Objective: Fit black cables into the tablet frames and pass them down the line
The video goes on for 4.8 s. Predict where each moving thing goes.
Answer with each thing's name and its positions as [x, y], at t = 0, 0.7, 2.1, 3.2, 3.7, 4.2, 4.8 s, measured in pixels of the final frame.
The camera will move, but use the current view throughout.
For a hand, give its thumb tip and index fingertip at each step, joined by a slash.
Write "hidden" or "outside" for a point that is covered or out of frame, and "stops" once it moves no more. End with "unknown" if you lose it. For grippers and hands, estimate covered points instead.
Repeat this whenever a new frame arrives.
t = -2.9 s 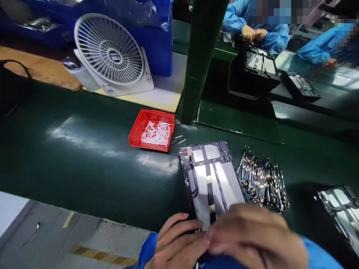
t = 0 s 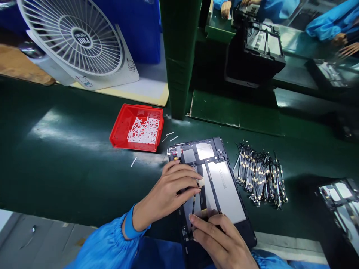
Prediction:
black tablet frame with silver panels: [208, 193] [208, 193] [208, 193] [301, 63] [287, 15] [306, 70] [306, 70]
thin black flex cable: [194, 203] [194, 202] [195, 198] [287, 52] hidden hidden hidden
left hand: [198, 189]/[200, 189] [195, 186]/[201, 188] [185, 201]/[197, 176] [168, 198]/[168, 161] [165, 183]/[170, 152] unknown
right hand: [203, 238]/[195, 233] [202, 236]/[194, 231] outside/[192, 228] outside/[330, 72] [331, 1]/[301, 21] [262, 165]/[264, 168] [271, 203]/[265, 211]

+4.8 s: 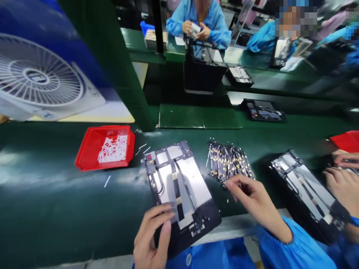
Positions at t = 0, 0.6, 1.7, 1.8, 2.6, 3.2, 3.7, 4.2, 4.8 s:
thin black flex cable: [227, 184] [193, 198] [178, 202] [177, 197] [168, 193] [169, 192] [160, 232] hidden hidden
left hand: [164, 223]/[171, 216] [162, 260]/[162, 229] [158, 223]/[159, 227] [158, 223]/[159, 227] [159, 222]/[159, 226] [161, 221]/[160, 227] unknown
right hand: [227, 183]/[227, 192] [181, 212]/[184, 218] [172, 219]/[168, 223] [174, 219]/[168, 224] [175, 219]/[167, 221] [172, 220]/[165, 222] [161, 231]/[162, 229] [153, 247]/[147, 248] [144, 171]/[137, 160]

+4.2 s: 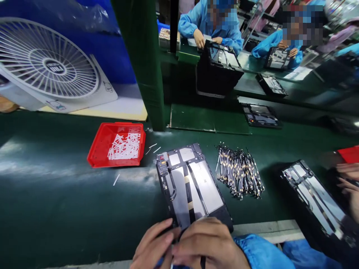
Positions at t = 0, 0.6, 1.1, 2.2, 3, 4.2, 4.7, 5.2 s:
black tablet frame with silver panels: [190, 193] [190, 193] [190, 193] [190, 193] [190, 193] [199, 185] [237, 36] [228, 46]
thin black flex cable: hidden hidden [178, 212] [181, 201] [182, 195] [187, 185] hidden hidden
left hand: [171, 242]/[175, 238] [173, 220]/[174, 219] [174, 204]/[173, 203] [184, 187]/[184, 187] [177, 228]/[180, 190] [150, 216]/[146, 179] [155, 178]/[153, 161] [160, 174]/[165, 163]
right hand: [180, 255]/[172, 256] [166, 173]/[157, 160] [190, 222]/[184, 222] [189, 220]/[183, 222] [195, 218]/[186, 220] [245, 193]/[234, 173] [276, 14]/[259, 29] unknown

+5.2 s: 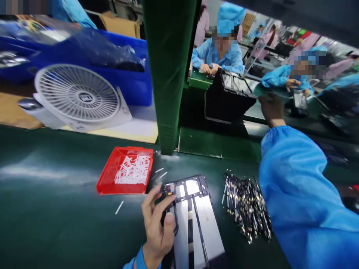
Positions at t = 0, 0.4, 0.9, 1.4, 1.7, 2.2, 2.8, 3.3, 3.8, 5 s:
thin black flex cable: hidden hidden [244, 237] [209, 252] [207, 253] [196, 244] [186, 237] [183, 233] outside hidden
left hand: [167, 214]/[172, 199] [174, 231]/[178, 224] outside outside outside outside outside/[172, 258] outside/[174, 263] outside outside

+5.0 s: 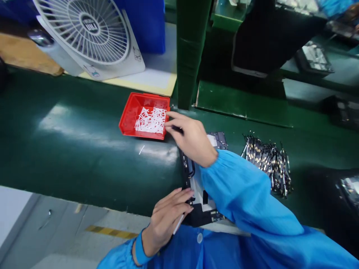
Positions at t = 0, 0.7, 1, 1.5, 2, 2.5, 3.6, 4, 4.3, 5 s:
thin black flex cable: hidden [193, 187] [193, 187] [197, 183] [196, 180] [197, 177] stops
left hand: [186, 210]/[192, 209] [188, 185]/[194, 182] [188, 185]/[194, 182] [200, 174]/[204, 173] [200, 169]/[202, 169] [200, 169]/[202, 169] [194, 168]/[202, 156] [196, 164]/[196, 140] [198, 163]/[193, 135] [188, 163]/[173, 147]
right hand: [169, 129]/[164, 126] [204, 199]/[197, 197] [201, 199]/[195, 197] [201, 200]/[194, 199] [200, 199]/[195, 198] [200, 198]/[195, 196] [205, 198]/[201, 180] [191, 243]/[190, 207] [196, 241]/[195, 203] [230, 194]/[231, 177]

